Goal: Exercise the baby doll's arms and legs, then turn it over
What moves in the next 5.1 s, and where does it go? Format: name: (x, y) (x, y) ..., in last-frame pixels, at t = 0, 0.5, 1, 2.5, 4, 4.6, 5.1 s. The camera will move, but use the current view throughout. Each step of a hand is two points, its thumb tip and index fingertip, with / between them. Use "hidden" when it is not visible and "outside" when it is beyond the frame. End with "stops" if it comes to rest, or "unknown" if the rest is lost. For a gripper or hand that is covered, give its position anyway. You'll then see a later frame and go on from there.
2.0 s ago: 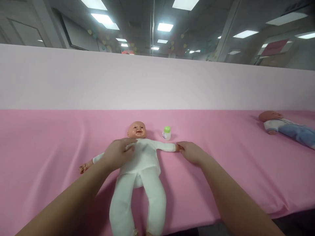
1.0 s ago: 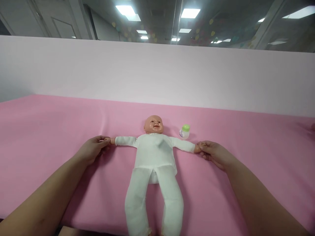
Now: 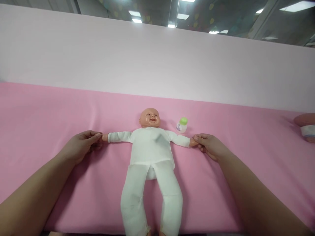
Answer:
right hand: (194, 138)/(193, 142) (195, 141)/(194, 140) (195, 138)/(193, 137) (193, 132)/(192, 129) (193, 126)/(193, 126) (163, 154)/(155, 154) (188, 130)/(189, 126)

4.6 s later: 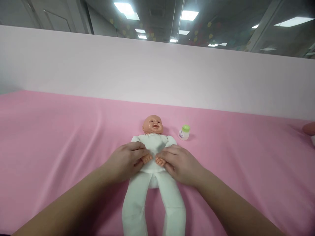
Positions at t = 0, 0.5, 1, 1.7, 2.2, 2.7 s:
left hand: (146, 158)/(151, 156) (121, 130)/(121, 130) (117, 132)/(113, 133) (147, 156)/(153, 154) (118, 129)/(118, 127) (114, 131)/(115, 129)
right hand: (165, 161)/(157, 161) (190, 137)/(191, 133) (192, 139)/(195, 140) (167, 162)/(159, 162) (191, 136)/(194, 132) (194, 134)/(196, 135)

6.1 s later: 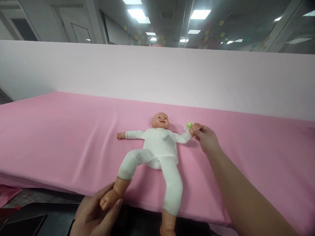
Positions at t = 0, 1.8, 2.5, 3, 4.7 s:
left hand: (122, 196)/(116, 182) (140, 178)/(136, 161) unknown
right hand: (193, 130)/(193, 128) (169, 144)/(165, 140) unknown

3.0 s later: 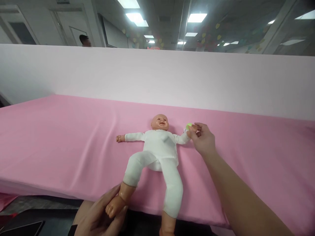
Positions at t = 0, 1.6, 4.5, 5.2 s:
left hand: (123, 207)/(118, 188) (130, 194)/(127, 176) (134, 130)/(130, 126) (158, 139)/(163, 138)
right hand: (190, 131)/(195, 126) (183, 134)/(184, 129) unknown

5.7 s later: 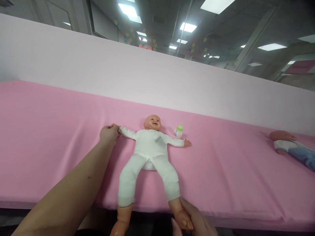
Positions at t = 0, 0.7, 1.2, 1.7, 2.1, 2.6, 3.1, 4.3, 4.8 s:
left hand: (121, 126)/(118, 125) (151, 138)/(152, 138) (129, 123)/(128, 124) (124, 122)/(123, 123) (149, 140)/(152, 135) (129, 124)/(128, 123) (122, 123)/(120, 124) (117, 128)/(108, 122) (145, 129)/(145, 123)

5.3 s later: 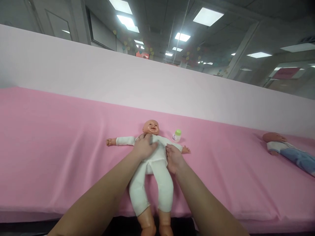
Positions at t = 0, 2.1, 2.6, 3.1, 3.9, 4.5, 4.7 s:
baby doll in white outfit: (153, 155) (144, 149) (146, 151) (146, 152) (143, 151) (145, 155) (146, 155)
right hand: (165, 144)/(161, 145) (163, 140)/(164, 138) (165, 147)/(167, 145) (166, 148)/(167, 149) (138, 183)/(137, 186) (156, 181)/(151, 182) (151, 179)/(150, 163)

